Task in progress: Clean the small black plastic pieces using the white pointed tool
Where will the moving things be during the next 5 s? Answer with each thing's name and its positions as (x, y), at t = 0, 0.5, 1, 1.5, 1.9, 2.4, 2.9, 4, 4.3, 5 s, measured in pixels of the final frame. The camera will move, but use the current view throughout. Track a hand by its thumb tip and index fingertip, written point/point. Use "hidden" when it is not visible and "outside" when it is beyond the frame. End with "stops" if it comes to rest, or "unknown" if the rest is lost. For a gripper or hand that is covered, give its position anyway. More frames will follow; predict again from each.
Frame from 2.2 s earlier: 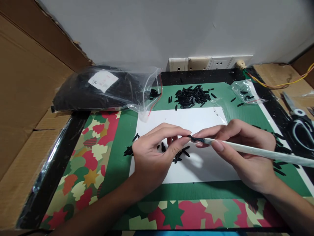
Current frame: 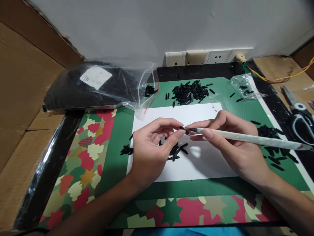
white pointed tool: hidden (249, 141) hidden hidden outside (195, 157) (201, 155) stops
small black plastic piece: (184, 129) (184, 130) (184, 129) (199, 123) hidden hidden hidden hidden hidden hidden
small black plastic piece: hidden hidden hidden hidden hidden hidden hidden (204, 92) (205, 91) (188, 135)
left hand: (184, 131)/(183, 126) (185, 132)/(181, 127) (182, 132)/(181, 128) (186, 126)/(191, 123) (172, 122)/(178, 123) (179, 131)/(186, 134) (176, 132)/(183, 134) (179, 135)/(187, 138) (179, 136)/(187, 139) (189, 133)/(184, 136)
right hand: (201, 132)/(212, 140) (198, 135)/(209, 142) (201, 133)/(210, 140) (216, 132)/(209, 129) (262, 134)/(263, 138) (207, 120)/(200, 120) (202, 96)/(207, 94) (210, 94)/(209, 94) (211, 92)/(210, 95) (186, 134)/(189, 142)

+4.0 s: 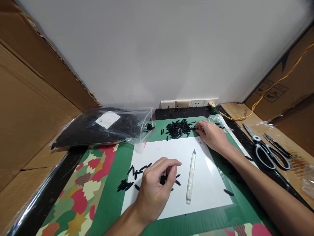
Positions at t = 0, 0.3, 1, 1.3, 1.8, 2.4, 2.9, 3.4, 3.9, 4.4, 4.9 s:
small black plastic piece: (194, 128) (194, 128) (182, 165) (181, 167) (181, 162) (186, 163) (183, 165) (180, 165) (182, 169) (179, 167) (180, 163)
left hand: (175, 166)/(181, 168) (175, 167)/(182, 169) (182, 164)/(179, 167) (185, 162)/(181, 167) (180, 159)/(183, 166) (183, 165)/(185, 166) (175, 166)/(183, 167) (172, 163)/(180, 166) (177, 164)/(181, 168) (182, 167)/(181, 168) (185, 163)/(181, 163)
right hand: (198, 130)/(197, 129) (198, 128)/(198, 130) (180, 165)/(183, 172) (181, 164)/(184, 171) (183, 160)/(186, 168) (191, 159)/(191, 166) (190, 161)/(190, 167) (187, 168)/(183, 170) (185, 168)/(185, 176) (186, 169)/(185, 173) (187, 158)/(185, 163)

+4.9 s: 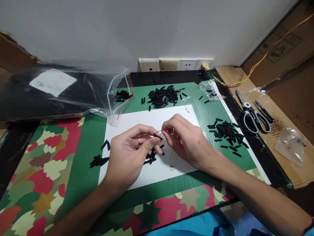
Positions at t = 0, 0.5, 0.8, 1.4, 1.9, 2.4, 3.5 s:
thin black plastic loop: (159, 132) (157, 134) (156, 134) (197, 101) (195, 106) stops
left hand: (163, 137)/(159, 137) (166, 141)/(162, 139) (164, 137)/(158, 136) (165, 144)/(161, 136) (163, 143)/(163, 132) (165, 145)/(159, 131) (161, 139)/(158, 138)
right hand: (166, 131)/(164, 136) (163, 135)/(166, 140) (163, 136)/(166, 138) (198, 110)/(195, 109) (176, 123)/(174, 125) (165, 137)/(162, 135) (165, 137)/(168, 142)

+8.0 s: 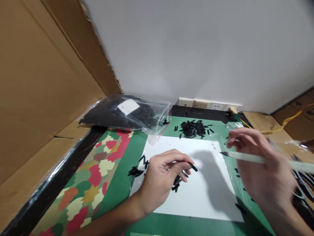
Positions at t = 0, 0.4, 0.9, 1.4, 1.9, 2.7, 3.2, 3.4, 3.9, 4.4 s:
white pointed tool: (270, 162) (245, 159) (249, 183) (246, 198) (222, 217) (245, 187) (246, 193) (246, 195) (246, 193) (243, 183)
small black plastic piece: (193, 167) (197, 166) (193, 160) (194, 160) (195, 161) (192, 158) stops
left hand: (192, 162)/(195, 166) (190, 161)/(195, 165) (186, 157)/(192, 159) (188, 159)/(192, 161) (189, 159)/(193, 162) (187, 157)/(191, 158) (188, 156)/(190, 161) (188, 156)/(189, 164) (188, 156)/(190, 164) (187, 154)/(187, 168)
right hand: (256, 150)/(227, 140) (214, 146)/(214, 144) (207, 168)/(210, 168) (204, 171)/(205, 173) (204, 174)/(199, 181) (202, 169)/(206, 171) (206, 169)/(209, 171) (205, 171)/(208, 172) (203, 170)/(208, 172) (202, 166)/(206, 169)

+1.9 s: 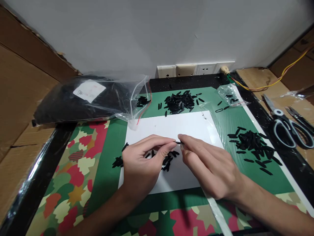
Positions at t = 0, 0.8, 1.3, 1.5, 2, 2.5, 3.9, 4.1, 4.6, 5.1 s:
white pointed tool: (209, 197) (233, 164) (234, 170) (235, 172) (234, 170) (232, 159) (203, 145) stops
small black plastic piece: hidden hidden hidden hidden hidden hidden hidden (187, 108) (179, 146) (180, 147)
left hand: (171, 141)/(175, 143) (167, 140)/(172, 140) (168, 138)/(172, 144) (168, 139)/(171, 147) (168, 138)/(172, 147) (167, 137)/(169, 152) (166, 150)/(164, 161) (165, 155)/(168, 162) (176, 149)/(180, 146) (175, 146)/(177, 151)
right hand: (187, 155)/(184, 162) (183, 152)/(187, 154) (188, 151)/(190, 153) (187, 152)/(190, 155) (185, 152)/(189, 155) (183, 148)/(189, 150) (195, 109)/(190, 114) (192, 108)/(189, 113) (184, 147)/(183, 146) (181, 153)/(181, 147)

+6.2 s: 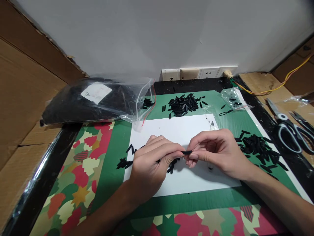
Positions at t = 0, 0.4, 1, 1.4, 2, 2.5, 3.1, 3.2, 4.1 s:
small black plastic piece: (187, 153) (187, 152) (186, 151) (186, 155) (182, 143) (183, 146) (183, 146) (183, 146) hidden
left hand: (178, 149)/(184, 155) (177, 148)/(183, 155) (178, 146)/(183, 154) (180, 148)/(181, 156) (174, 141)/(177, 151) (176, 144)/(180, 156) (176, 143)/(180, 156) (176, 143)/(180, 157) (174, 146)/(178, 157)
right hand: (188, 158)/(190, 154) (187, 159)/(189, 155) (189, 154)/(188, 154) (190, 156)/(186, 161) (188, 155)/(186, 149) (187, 150)/(186, 155) (187, 149)/(187, 158) (187, 150)/(187, 158) (241, 103)/(241, 105)

